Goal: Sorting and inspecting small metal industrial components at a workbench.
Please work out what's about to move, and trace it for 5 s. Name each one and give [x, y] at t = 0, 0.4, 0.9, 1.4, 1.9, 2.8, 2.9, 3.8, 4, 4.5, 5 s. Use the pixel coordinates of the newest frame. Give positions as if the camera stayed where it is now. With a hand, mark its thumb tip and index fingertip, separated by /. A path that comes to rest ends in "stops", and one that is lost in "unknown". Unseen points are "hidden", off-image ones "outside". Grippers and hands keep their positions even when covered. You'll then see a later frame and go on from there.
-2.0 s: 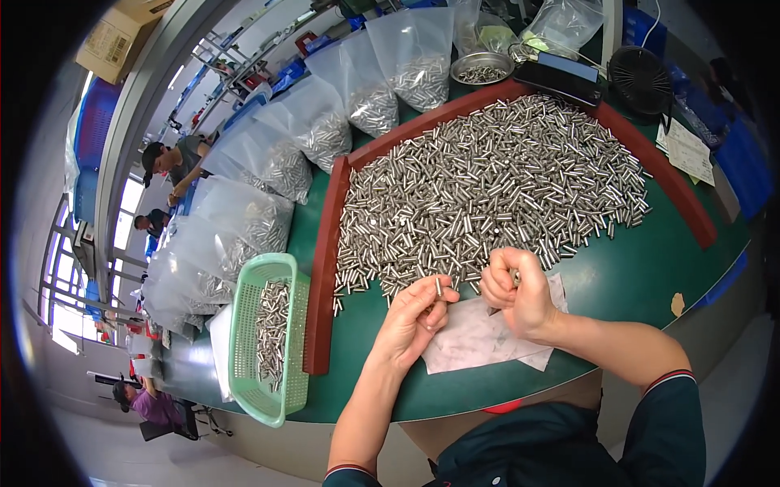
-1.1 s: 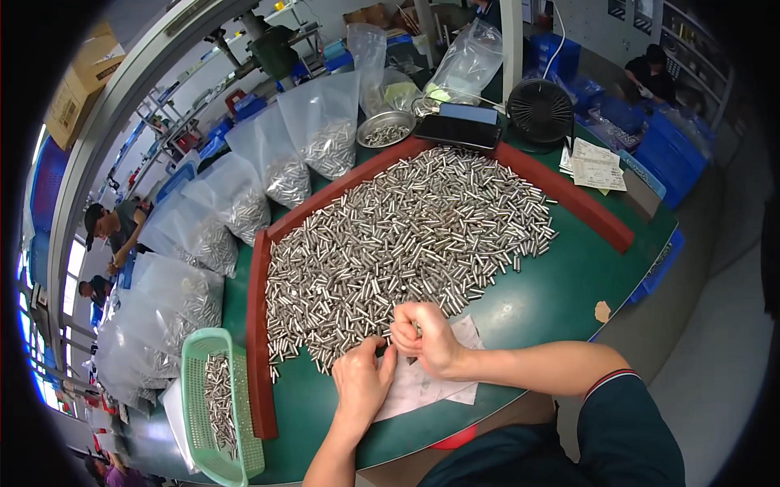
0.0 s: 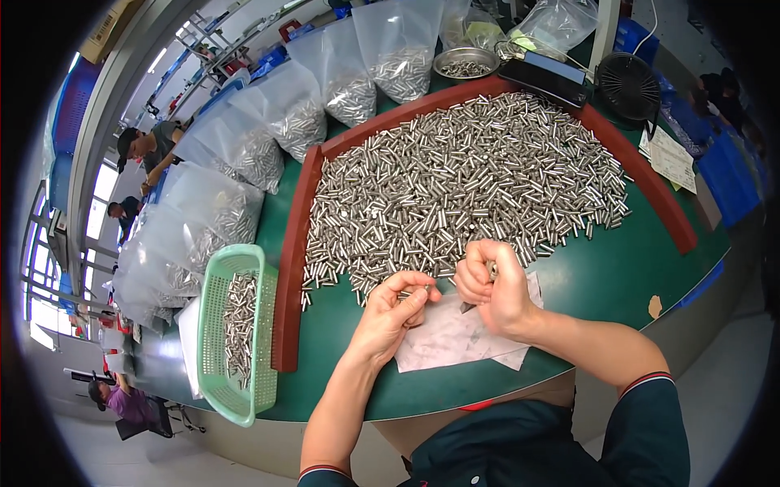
small pointed metal hand tool: [484, 284] [482, 285] [476, 293] [476, 293] [478, 295] [480, 298] [480, 297] [481, 291] [484, 292] [479, 294] [472, 304]
small steel pin: [430, 286] [438, 301] [445, 316] [446, 316] [434, 307] [410, 289] [410, 287] [443, 305] [446, 307] [446, 309] hidden
left hand: [422, 292]/[428, 284] [446, 316]/[439, 313] [438, 322]/[430, 322] [437, 321]/[431, 322] [438, 322]/[428, 323] [401, 289]/[410, 283] [400, 289]/[411, 278] [433, 309]/[431, 304] [436, 313]/[433, 309] stops
right hand: [478, 244]/[485, 279] [476, 243]/[482, 280] [470, 261]/[479, 295] [471, 260]/[480, 292] [462, 278]/[472, 311] [469, 261]/[482, 295] [473, 257]/[483, 293] [476, 251]/[483, 287] [481, 252]/[486, 288] [475, 253]/[481, 290] [468, 271]/[472, 306]

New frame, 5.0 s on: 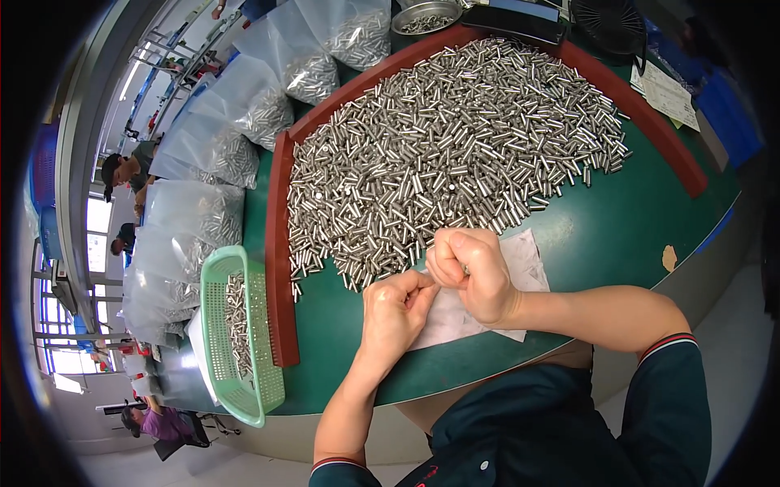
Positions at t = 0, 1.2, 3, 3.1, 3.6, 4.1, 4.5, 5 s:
small pointed metal hand tool: [458, 275] [465, 259] [462, 258] [461, 258] [460, 259] [461, 258] [462, 258] [465, 269]
left hand: [429, 287]/[424, 286] [386, 260]/[398, 250] [404, 266]/[409, 256] [406, 267]/[409, 260] [411, 274]/[404, 271] [425, 274]/[407, 280] [425, 283]/[417, 281] [428, 295]/[421, 293]
right hand: [448, 239]/[460, 277] [455, 219]/[469, 255] [449, 212]/[464, 251] stops

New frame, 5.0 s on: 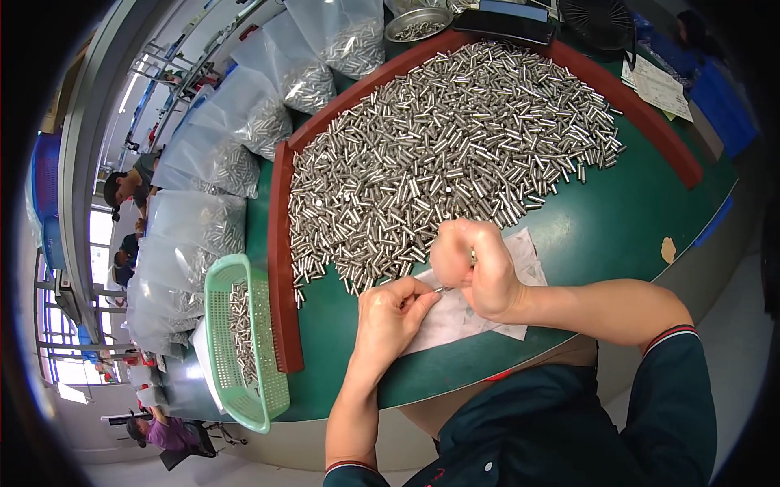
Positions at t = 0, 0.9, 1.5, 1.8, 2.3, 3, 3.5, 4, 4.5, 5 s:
small steel pin: [439, 290] [414, 279] [397, 272] [397, 270] hidden hidden hidden hidden hidden hidden
handful of steel pins: hidden hidden hidden [385, 295] [373, 291] hidden hidden [384, 290] [309, 301] [243, 310]
left hand: [430, 297]/[423, 296] [431, 293]/[425, 294] [384, 270]/[400, 265] [385, 265]/[404, 259] [394, 272]/[393, 279] [384, 265]/[385, 269] [396, 270]/[403, 260] [378, 264]/[397, 260] [325, 260]/[342, 263] [250, 285]/[243, 290]
right hand: [454, 224]/[464, 266] [438, 251]/[449, 284] [449, 227]/[467, 264] [451, 221]/[467, 259] [451, 224]/[468, 257] [447, 217]/[464, 257] [447, 219]/[465, 257] unknown

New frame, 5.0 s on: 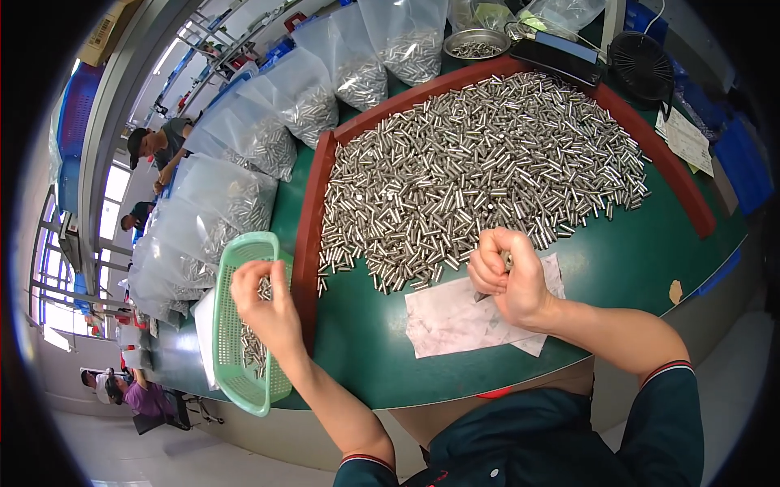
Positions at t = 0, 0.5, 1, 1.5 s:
left hand: [277, 266]/[269, 270] [413, 276]/[413, 268] [425, 271]/[426, 263] [421, 270]/[428, 263]

